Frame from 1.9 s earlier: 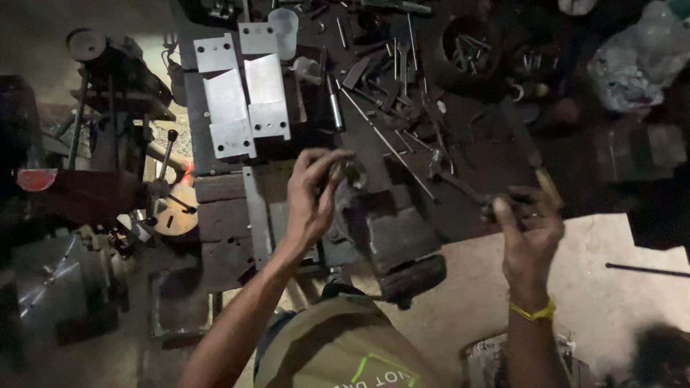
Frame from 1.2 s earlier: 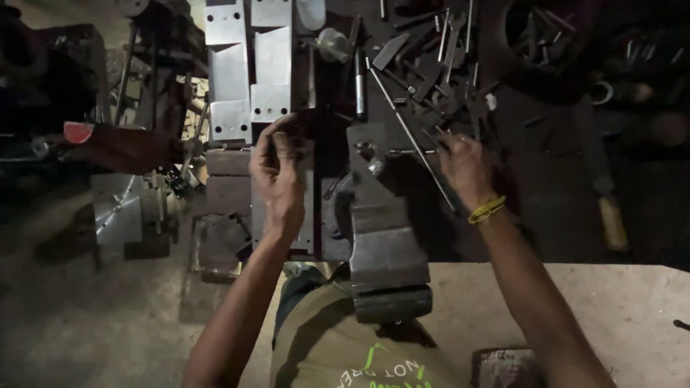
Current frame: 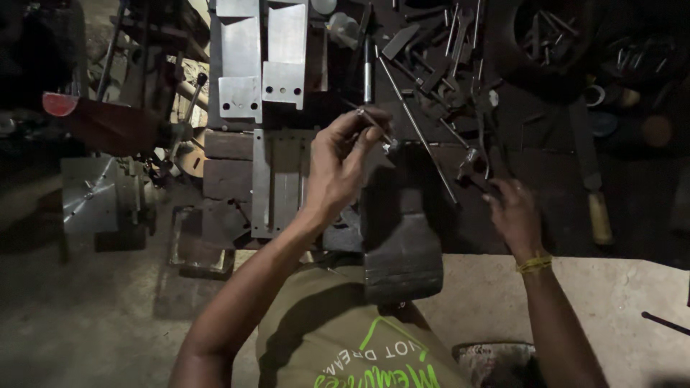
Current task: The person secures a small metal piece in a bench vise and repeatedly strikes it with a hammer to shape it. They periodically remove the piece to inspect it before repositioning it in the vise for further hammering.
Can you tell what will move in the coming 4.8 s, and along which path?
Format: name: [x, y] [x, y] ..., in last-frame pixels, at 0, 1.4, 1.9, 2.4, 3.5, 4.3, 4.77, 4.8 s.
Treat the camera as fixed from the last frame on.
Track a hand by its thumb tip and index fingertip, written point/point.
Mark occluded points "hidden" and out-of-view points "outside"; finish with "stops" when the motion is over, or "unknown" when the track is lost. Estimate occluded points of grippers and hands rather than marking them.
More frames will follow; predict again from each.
small steel hammer: [474, 175] [476, 128] [441, 130] [513, 107] [503, 127] [456, 129] [514, 160] [515, 167]
short steel punch with flared head: [374, 124] [397, 134] [398, 134] [400, 133] [395, 137] [341, 133] [310, 131] [300, 136]
left hand: [379, 132]/[388, 120] [381, 146]/[399, 120] [380, 155]/[398, 121] [377, 145]/[391, 120] [381, 138]/[399, 122] [381, 145]/[397, 124] [322, 142]/[333, 134] [311, 146]/[324, 140]
right hand: [486, 199]/[494, 183] [495, 149]/[499, 123] [480, 158]/[474, 126] [525, 151]/[538, 113] [535, 168]/[543, 131] [480, 157]/[474, 126] [519, 174]/[524, 162] [518, 179]/[523, 168]

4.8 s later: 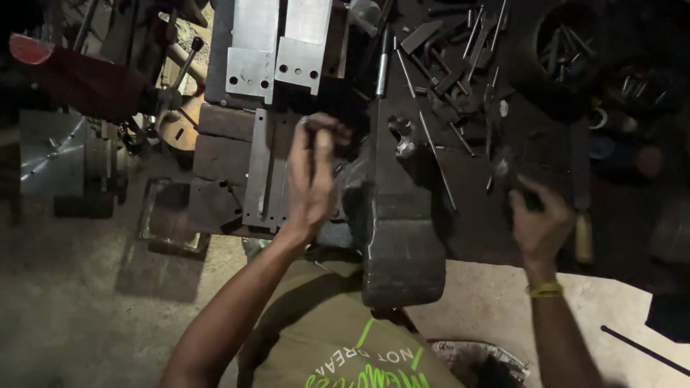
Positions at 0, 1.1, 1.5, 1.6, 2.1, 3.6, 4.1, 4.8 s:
small curved shiny metal piece: [401, 137] [398, 142] [400, 135] [399, 137] [393, 151] [409, 149] stops
short steel punch with flared head: [315, 125] [385, 128] [371, 135] [367, 137] [349, 145] [368, 155] [343, 138] [436, 127]
left hand: [326, 137]/[338, 132] [399, 169]/[387, 116] [398, 159]/[387, 108] [391, 159]/[384, 109] [380, 158]/[364, 138] [388, 163]/[375, 137] [341, 148]/[355, 155] [425, 142]/[438, 115]
right hand: [517, 193]/[523, 183] [415, 166]/[418, 144] [415, 161]/[416, 145] [416, 161]/[416, 147] [419, 156]/[413, 147] [426, 160]/[429, 150] [496, 173]/[502, 159] [538, 234]/[547, 226]

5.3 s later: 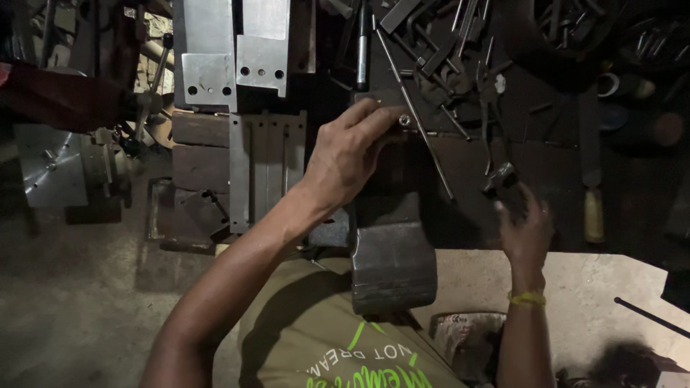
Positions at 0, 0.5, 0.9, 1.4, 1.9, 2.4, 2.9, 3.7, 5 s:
small steel hammer: [508, 194] [515, 189] [516, 186] [553, 176] [587, 167] [609, 147] [595, 161] [554, 157] hidden
short steel punch with flared head: [404, 121] [415, 121] [410, 123] [414, 123] [312, 111] [391, 107] [405, 118] [408, 120] [337, 129]
left hand: [394, 132]/[409, 108] [387, 132]/[411, 106] [393, 125]/[409, 110] [393, 127]/[409, 110] [322, 101]/[335, 93] [385, 123]/[397, 99] [390, 122]/[408, 105] [379, 119]/[408, 104] [359, 151]/[352, 111]
right hand: [498, 205]/[519, 186] [518, 194]/[516, 191] [563, 176]/[566, 164] [537, 166]/[534, 146] [603, 165]/[604, 142] [599, 179]/[625, 162] [601, 179]/[609, 159] [499, 168]/[514, 135] [459, 159]/[468, 141]

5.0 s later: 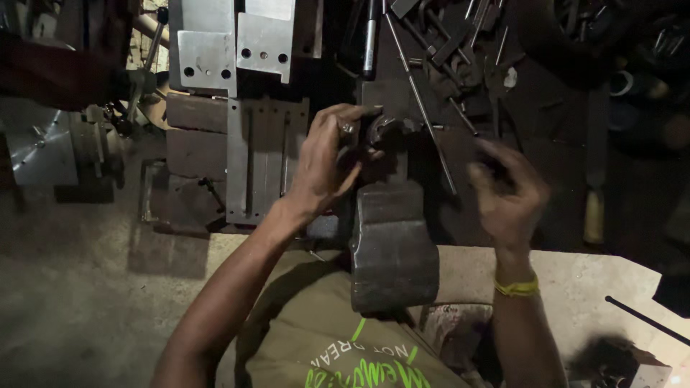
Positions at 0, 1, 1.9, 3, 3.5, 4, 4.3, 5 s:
small curved shiny metal piece: [390, 127] [404, 142] [403, 152] [399, 134] [414, 121] stops
short steel punch with flared head: [347, 130] [323, 133] [332, 131] [314, 146] [347, 151] [390, 130] [403, 138] [403, 138]
left hand: [369, 153]/[365, 112] [363, 131]/[343, 137] [370, 130]/[358, 134] [308, 158]/[325, 159] [360, 156]/[366, 140] [403, 142]/[407, 122] [405, 143]/[419, 124] [406, 145]/[418, 128]
right hand: [471, 165]/[483, 147] [426, 137]/[425, 124] [428, 154]/[424, 145] [389, 165]/[402, 86] [412, 168]/[458, 97] [508, 210]/[537, 188] [512, 212]/[541, 193] [515, 211]/[539, 195]

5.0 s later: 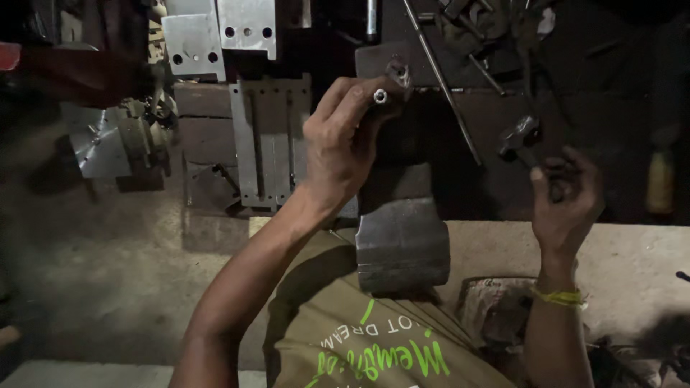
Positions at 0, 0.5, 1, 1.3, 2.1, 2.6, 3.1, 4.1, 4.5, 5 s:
small steel hammer: [530, 154] [528, 150] [528, 147] [573, 121] [498, 101] [525, 74] [549, 108] hidden hidden hidden
short steel punch with flared head: [381, 97] [382, 100] [389, 101] [395, 100] [409, 102] [417, 109] [361, 90] [405, 158] [423, 182] [435, 170]
left hand: [387, 105]/[394, 84] [383, 102]/[397, 86] [376, 100]/[399, 93] [384, 105]/[400, 90] [381, 108]/[403, 87] [384, 113]/[406, 92] [369, 112]/[371, 75] [396, 173]/[397, 149] [415, 190]/[414, 168] [402, 183]/[397, 158]
right hand: [535, 173]/[564, 154] [535, 176]/[561, 156] [527, 174]/[545, 165] [573, 170]/[558, 181] [525, 138]/[521, 112] [555, 128]/[546, 97] [542, 126]/[568, 110] [432, 168]/[438, 132] [428, 164]/[422, 144] [472, 175]/[476, 163]

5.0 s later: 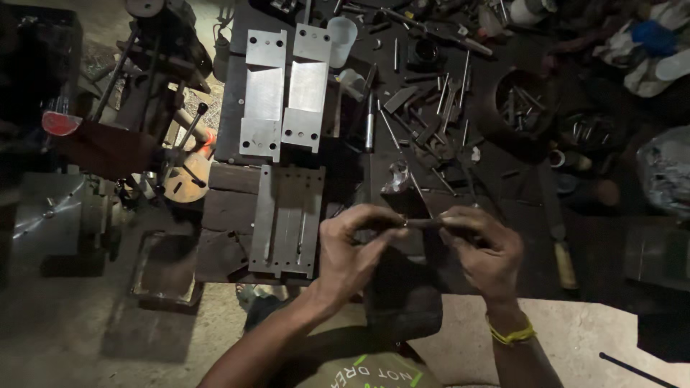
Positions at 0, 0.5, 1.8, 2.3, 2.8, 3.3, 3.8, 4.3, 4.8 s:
small steel hammer: hidden [481, 234] [481, 234] [481, 234] [481, 234] [481, 234] [481, 234] [473, 240] [472, 246]
short steel punch with flared head: [423, 223] [426, 220] [482, 25] hidden hidden hidden hidden hidden hidden
plain steel rod punch: hidden hidden hidden hidden hidden [431, 102] [437, 294] [363, 193] [368, 197]
left hand: [404, 227]/[401, 210] [422, 224]/[422, 204] unknown
right hand: [445, 233]/[448, 221] [436, 245]/[445, 237] [500, 32]/[503, 18] [436, 23]/[435, 11] [394, 82]/[378, 75] [446, 86]/[445, 74] [477, 287]/[481, 285] [476, 266]/[490, 251] [475, 269]/[485, 257]

